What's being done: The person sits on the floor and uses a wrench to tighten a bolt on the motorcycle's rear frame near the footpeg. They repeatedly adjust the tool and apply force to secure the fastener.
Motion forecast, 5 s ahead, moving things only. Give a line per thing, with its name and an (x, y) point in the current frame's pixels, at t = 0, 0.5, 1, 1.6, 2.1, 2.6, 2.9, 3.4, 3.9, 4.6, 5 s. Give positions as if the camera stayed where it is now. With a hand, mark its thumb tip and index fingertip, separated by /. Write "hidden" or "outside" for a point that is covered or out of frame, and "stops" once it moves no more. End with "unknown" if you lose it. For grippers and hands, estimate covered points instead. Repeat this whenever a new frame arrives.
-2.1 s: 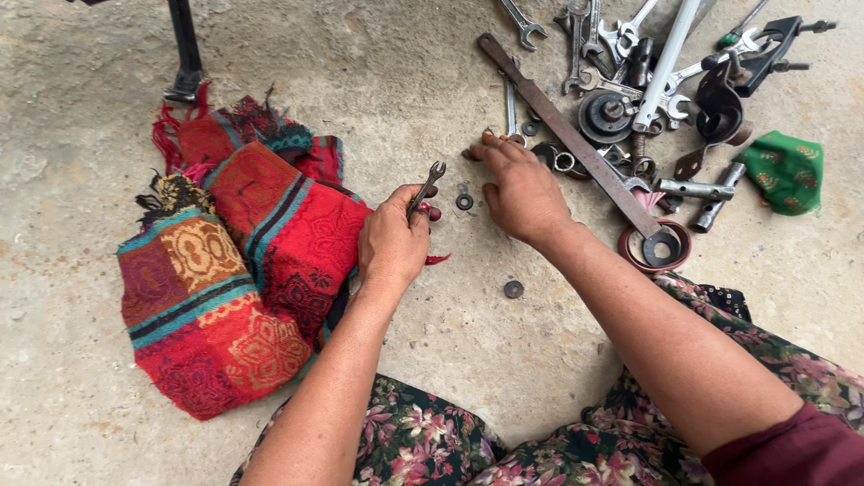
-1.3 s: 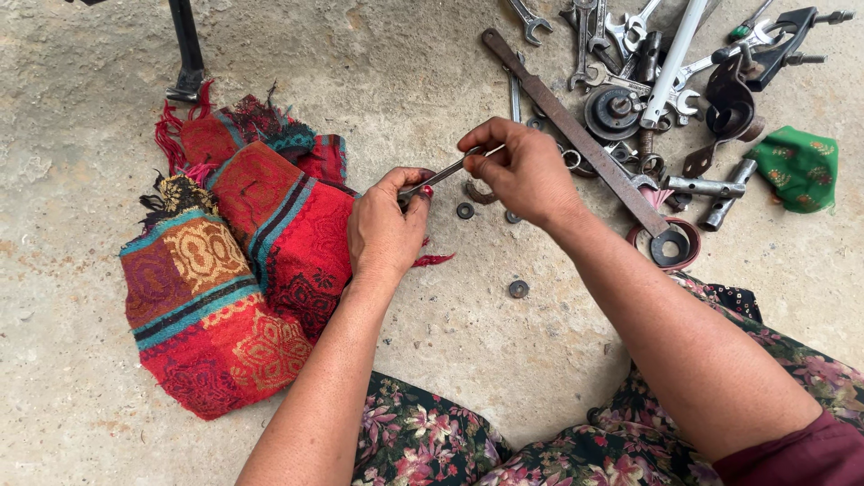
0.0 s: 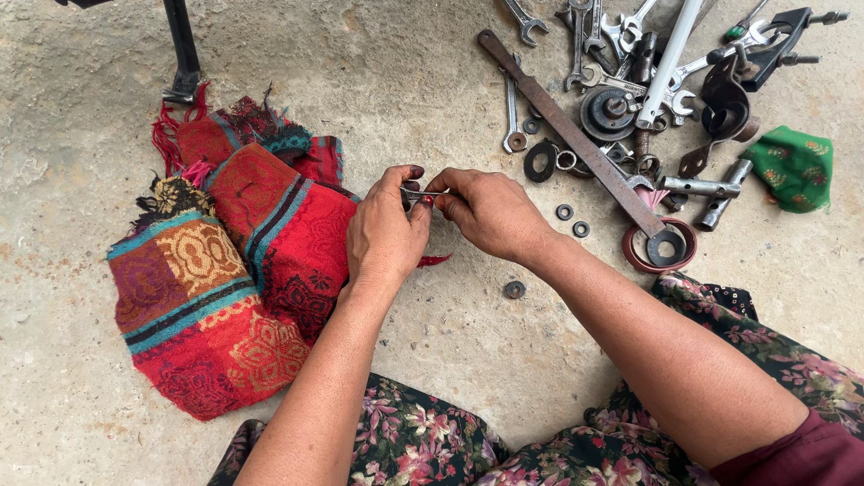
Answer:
small open-end wrench: (432, 193) (426, 196) (434, 187) (463, 178) (457, 201) (489, 196) (496, 203) (494, 200) (493, 188) (505, 141) (507, 134)
red patterned shawl: (229, 259) (222, 257) (150, 307) (171, 295) stops
small dark washer: hidden hidden (337, 216) (352, 216) (401, 217) (450, 218) (456, 227) hidden hidden (437, 206) (420, 194)
small dark washer: (513, 289) (513, 289) (513, 289) (513, 289) (513, 289) (513, 289) (513, 289) (513, 289) (518, 288) (454, 203) (469, 188)
small dark washer: (460, 209) (460, 209) (460, 209) (460, 209) hidden hidden hidden (474, 238) hidden hidden hidden
left hand: (421, 206)/(410, 172) (373, 248)/(334, 186) (233, 223)/(203, 174) (353, 228)/(349, 211) (446, 249)/(436, 225) (444, 240)/(431, 207) (449, 246)/(441, 214) (468, 251)/(465, 234) (504, 289)/(504, 275) (430, 216)/(428, 200) (421, 209)/(419, 192)
right hand: (440, 205)/(435, 193) (441, 207)/(434, 193) (449, 199)/(441, 183) (465, 194)/(469, 176) (461, 215)/(455, 194) (492, 218)/(502, 203) (500, 228)/(508, 201) (500, 219)/(506, 202) (500, 209)/(509, 191) (500, 159)/(514, 153) (503, 154)/(514, 148)

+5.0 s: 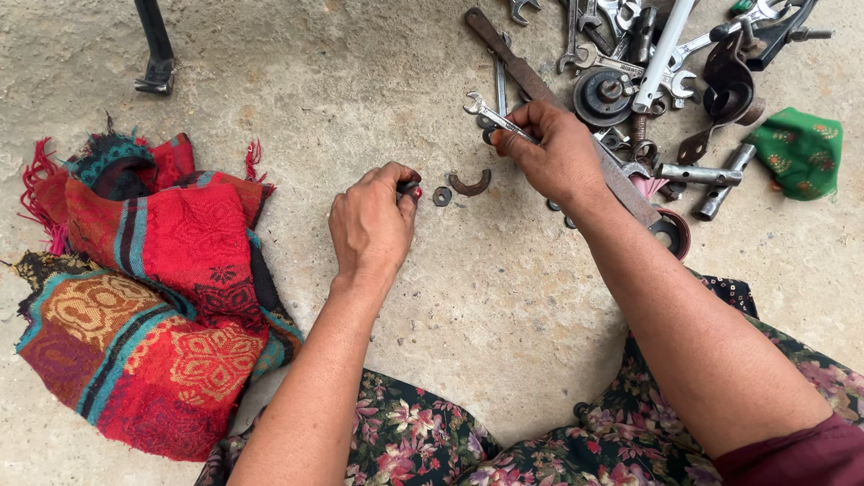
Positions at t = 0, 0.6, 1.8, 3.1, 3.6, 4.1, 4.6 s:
small open-end wrench: (499, 120) (493, 136) (533, 78) (602, 47) (589, 69) (579, 86) (535, 212)
small dark washer: (408, 186) (416, 153) hidden (418, 159) stops
left hand: (412, 201)/(410, 183) (405, 185)/(401, 157) (457, 117)/(467, 91) (530, 210)/(521, 189) (505, 134)/(505, 106) (501, 195)/(499, 163) (443, 189)/(430, 148)
right hand: (496, 142)/(508, 135) (497, 148)/(494, 124) (532, 101)/(522, 91) (592, 72)/(575, 64) (581, 96)/(569, 87) (572, 107)/(558, 97) (530, 159)/(518, 151)

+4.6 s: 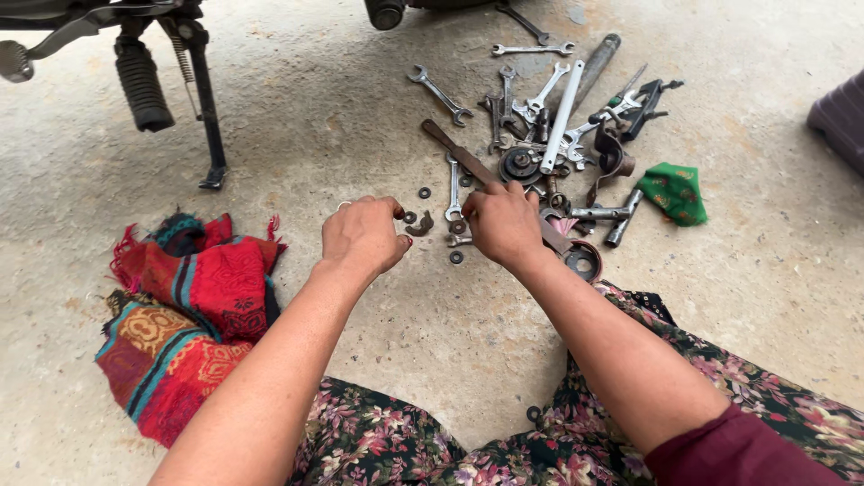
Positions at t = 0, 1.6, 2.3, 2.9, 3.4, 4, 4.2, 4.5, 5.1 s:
long silver open-end wrench: (454, 186) outside (424, 18) outside outside outside outside outside outside
large black washer: (473, 216) (487, 257) stops
left hand: (407, 243)/(398, 216) outside (396, 59)/(390, 48) (397, 46)/outside (411, 65)/outside (409, 62)/outside (409, 63)/outside (408, 58)/outside (408, 66)/(391, 1)
right hand: (475, 220)/(467, 216) (391, 26)/(395, 25) (426, 20)/(429, 13) outside outside outside outside outside outside

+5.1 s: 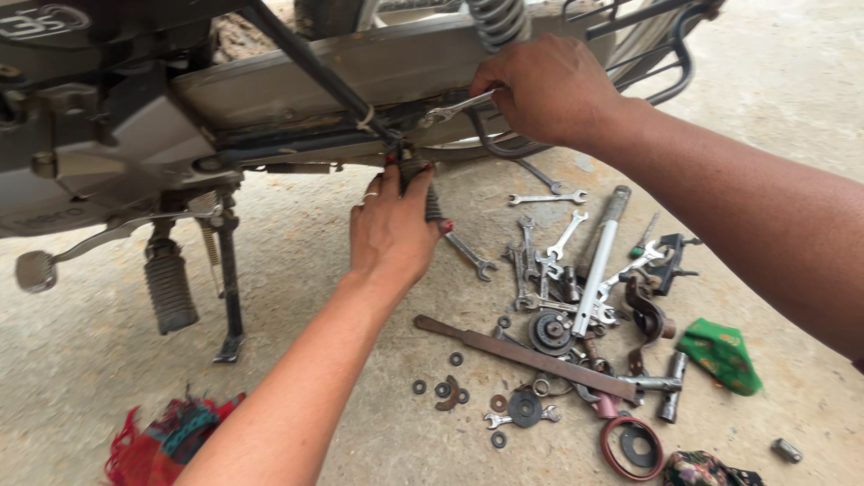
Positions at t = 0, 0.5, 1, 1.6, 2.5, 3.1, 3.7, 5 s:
long silver open-end wrench: (470, 103) (411, 125) (263, 160) (244, 161) (247, 157) (297, 102) (318, 107) (404, 97)
left hand: (444, 228)/(425, 168) (417, 227)/(379, 169) (269, 221)/(210, 191) (281, 257)/(227, 211) (275, 280)/(234, 223) (299, 247)/(254, 185) (318, 220)/(291, 150) (339, 216)/(292, 145)
right hand: (502, 96)/(483, 92) (440, 118)/(428, 104) (291, 162)/(271, 148) (299, 161)/(248, 144) (274, 146)/(253, 138) (318, 97)/(304, 90) (340, 104)/(327, 96) (444, 81)/(427, 77)

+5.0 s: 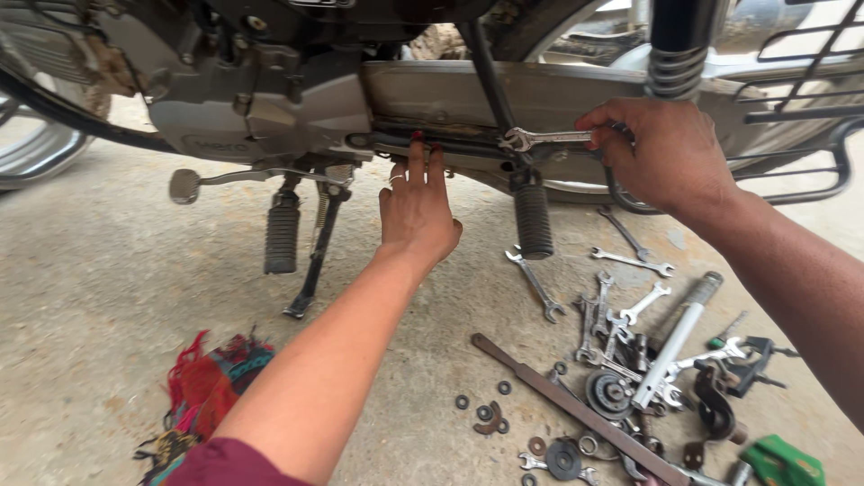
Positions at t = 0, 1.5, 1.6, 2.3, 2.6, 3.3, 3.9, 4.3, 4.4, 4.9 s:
small open-end wrench: (556, 467) (556, 467) (556, 467) (556, 467) (556, 467) (556, 467) (556, 467) (556, 467) (552, 464) (531, 452)
long silver open-end wrench: (560, 136) (612, 148) (614, 156) (625, 131) (608, 129) (586, 230) (526, 383) stops
left hand: (452, 222)/(434, 149) (540, 227)/(506, 172) (540, 227)/(507, 172) (535, 229)/(506, 172) (535, 228)/(506, 170) (568, 254)/(566, 228) (533, 261)/(546, 264) (536, 266)/(537, 254) (539, 268)/(539, 254) (549, 256)/(551, 245)
right hand: (604, 133)/(586, 124) (635, 139)/(626, 138) (640, 153)/(629, 152) (591, 159)/(587, 144) (578, 149)/(579, 140) (574, 252)/(577, 254) (551, 379)/(544, 373) (524, 431)/(526, 429) (524, 437)/(527, 440) (532, 463)/(533, 446)

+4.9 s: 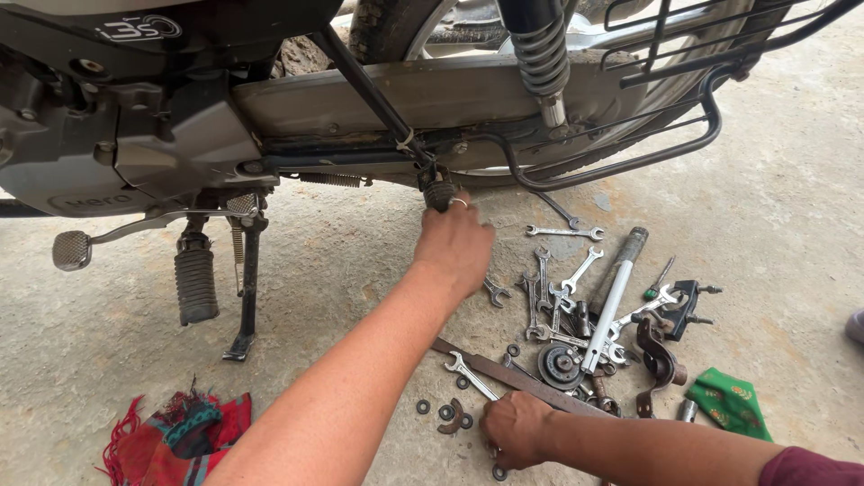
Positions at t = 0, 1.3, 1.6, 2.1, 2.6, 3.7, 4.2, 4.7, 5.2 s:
small open-end wrench: (497, 448) (484, 422) stops
white flat metal bar: (607, 316) (602, 333) (610, 321) stops
left hand: (470, 250)/(472, 239) (453, 250)/(467, 227) (456, 247)/(466, 228) (467, 253)/(450, 237) (461, 254)/(462, 228) (457, 254)/(459, 235) (447, 264)/(464, 239) (444, 262)/(461, 239) (460, 242)/(451, 228)
right hand: (506, 457)/(504, 439) (553, 285)/(548, 282) (549, 302)/(537, 280) (528, 303)/(528, 296) (540, 304)/(532, 286) (553, 258)/(554, 261) (551, 241)/(546, 243) (535, 266)/(526, 262) (605, 162)/(597, 161)

